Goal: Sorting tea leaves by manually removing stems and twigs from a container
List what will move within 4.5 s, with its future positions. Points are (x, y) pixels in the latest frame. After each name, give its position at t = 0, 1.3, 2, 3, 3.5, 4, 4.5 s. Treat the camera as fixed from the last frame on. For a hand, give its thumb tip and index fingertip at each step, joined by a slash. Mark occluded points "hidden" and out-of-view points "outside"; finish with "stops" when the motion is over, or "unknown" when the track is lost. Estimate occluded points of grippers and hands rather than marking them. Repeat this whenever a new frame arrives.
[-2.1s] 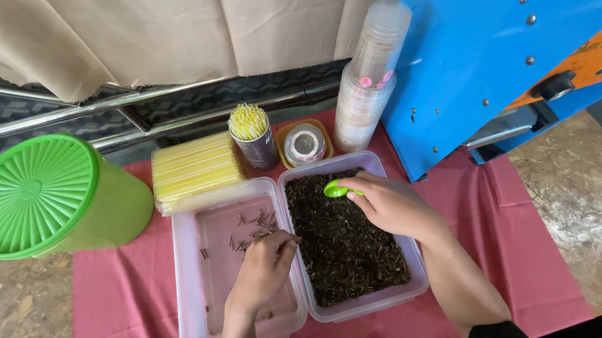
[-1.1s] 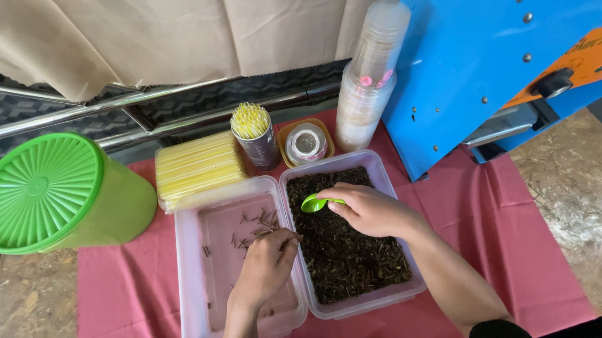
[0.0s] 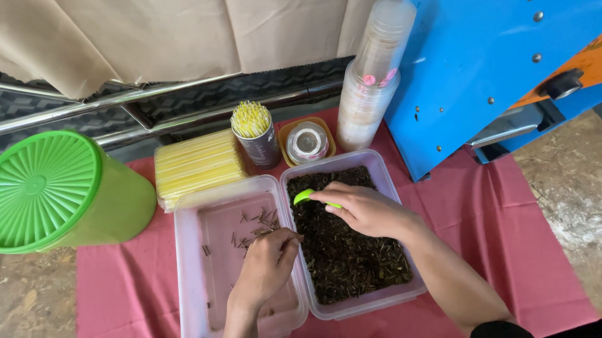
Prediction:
small green plastic spoon: (308, 196) (342, 203) (307, 196) (307, 203) (316, 202) (311, 203) (317, 214)
right hand: (328, 209)/(308, 195) (357, 205)/(341, 198) (327, 207)/(307, 193) (326, 209)/(307, 198) (332, 195)/(319, 194) (327, 208)/(311, 199) (329, 202)/(318, 205)

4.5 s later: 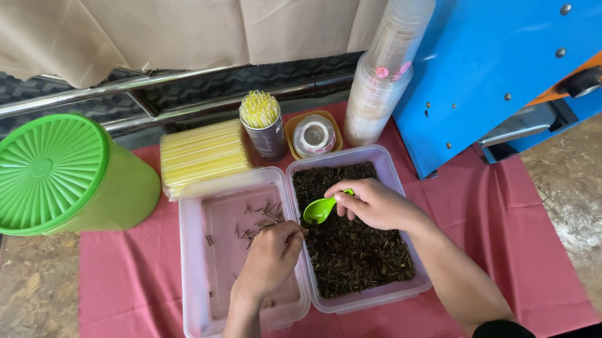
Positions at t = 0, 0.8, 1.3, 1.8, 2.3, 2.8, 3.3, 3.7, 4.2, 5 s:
small green plastic spoon: (323, 207) (337, 198) (334, 188) (321, 201) (326, 206) (328, 199) (336, 191) (345, 184) (319, 182) (323, 191)
left hand: (298, 236)/(304, 244) (298, 236)/(307, 235) (299, 237)/(308, 236) (298, 236)/(307, 238) (298, 237)/(307, 238) (298, 236)/(306, 239) (299, 240)/(295, 251) (254, 242)/(256, 254) (304, 257)/(305, 241) (298, 313)/(301, 269)
right hand: (336, 196)/(324, 199) (349, 183)/(341, 191) (346, 185)/(338, 181) (336, 200)/(323, 197) (336, 194)/(328, 198) (343, 184)/(333, 191) (350, 177)/(341, 184) (360, 181)/(351, 177) (337, 193)/(323, 178) (336, 194)/(325, 183)

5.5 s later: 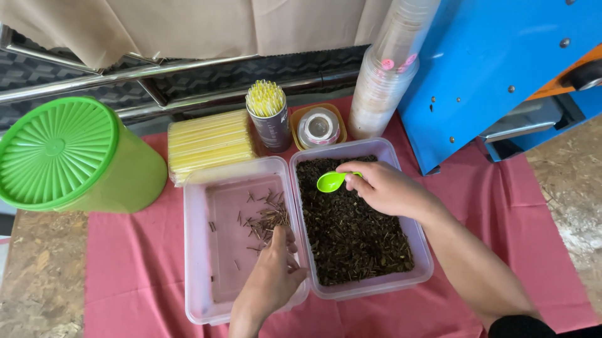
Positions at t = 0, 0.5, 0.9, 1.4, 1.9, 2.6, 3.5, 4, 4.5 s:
small green plastic spoon: (334, 180) (328, 180) (331, 186) (327, 189) (327, 196) (325, 199) (359, 191) (360, 214) (365, 185)
thin brown tea twig: hidden hidden (316, 197) (313, 200) (315, 207) (309, 210) (301, 221) hidden hidden
left hand: (307, 273)/(292, 245) (307, 227)/(296, 217) (309, 228)/(299, 223) (308, 227)/(302, 200) (307, 227)/(306, 200) (309, 212)/(303, 216) (298, 224)/(290, 239) (299, 227)/(285, 240) (328, 237)/(318, 244)
right hand: (348, 178)/(336, 170) (341, 177)/(330, 170) (347, 182)/(334, 177) (343, 187)/(330, 180) (342, 184)/(331, 189) (346, 189)/(332, 190) (371, 195)/(360, 186) (367, 204)/(361, 210) (376, 185)/(365, 182)

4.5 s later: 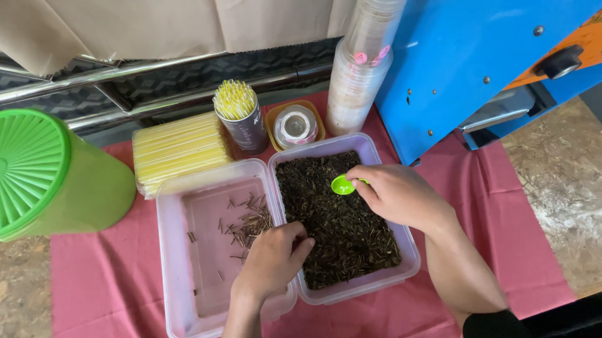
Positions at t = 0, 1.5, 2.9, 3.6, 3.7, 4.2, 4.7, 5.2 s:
small green plastic spoon: (345, 184) (330, 190) (323, 205) (324, 209) (327, 192) (348, 224) (353, 184) (353, 184)
left hand: (311, 240)/(301, 248) (310, 238)/(302, 246) (305, 229)/(304, 234) (297, 225)/(292, 240) stops
right hand: (357, 183)/(345, 180) (340, 187)/(332, 186) (338, 194)/(327, 196) (335, 209)/(326, 208) (341, 195)/(330, 194) (352, 213)/(349, 223) (368, 181)/(354, 176) (367, 176)/(359, 177)

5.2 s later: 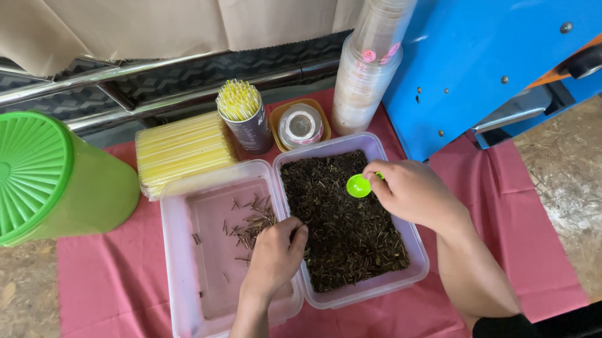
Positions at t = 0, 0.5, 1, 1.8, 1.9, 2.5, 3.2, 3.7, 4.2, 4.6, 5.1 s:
small green plastic spoon: (360, 185) (356, 168) (326, 172) (333, 177) (333, 176) (337, 181) (336, 188) (327, 206) (327, 207) (349, 171) (349, 168)
thin brown tea twig: hidden hidden (308, 223) (308, 222) (308, 222) (278, 224) (239, 227) hidden hidden hidden hidden
short brown tea stem: hidden hidden hidden (322, 186) (321, 186) (321, 192) (318, 199) (311, 220) (305, 221) hidden hidden
left hand: (303, 229)/(298, 245) (305, 229)/(299, 245) (305, 229)/(300, 244) (304, 229)/(297, 245) (305, 229)/(299, 244) (304, 228)/(298, 244) (235, 238)/(229, 258) (304, 226)/(297, 225) (302, 225)/(297, 238) (302, 230)/(301, 239) (300, 230)/(302, 236)
right hand: (374, 177)/(367, 178) (369, 168)/(365, 164) (341, 177)/(332, 167) (346, 168)/(337, 171) (348, 166)/(339, 170) (356, 168)/(343, 174) (355, 173)/(342, 181) (349, 189)/(336, 196) (345, 197)/(332, 200) (364, 179)/(353, 167) (363, 170)/(354, 161)

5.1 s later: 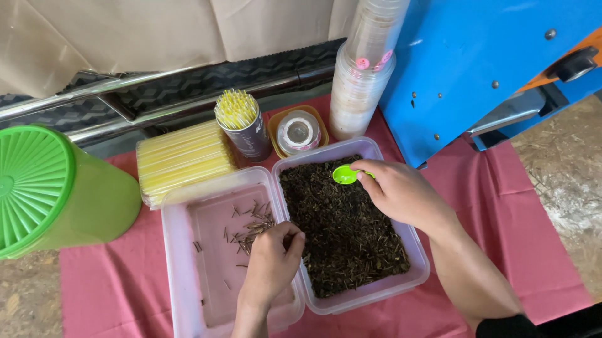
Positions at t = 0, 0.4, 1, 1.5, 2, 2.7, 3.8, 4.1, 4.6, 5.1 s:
small green plastic spoon: (347, 174) (346, 173) (349, 189) (319, 234) (334, 197) (336, 220) (327, 212) (311, 200) (326, 220) (329, 214)
right hand: (361, 176)/(352, 166) (360, 175)/(351, 166) (360, 182)/(353, 182) (329, 232)/(319, 231) (343, 198)/(342, 198) (342, 213)/(348, 221) (350, 216)/(332, 210) (334, 213)/(317, 203) (339, 218)/(327, 215) (339, 213)/(340, 219)

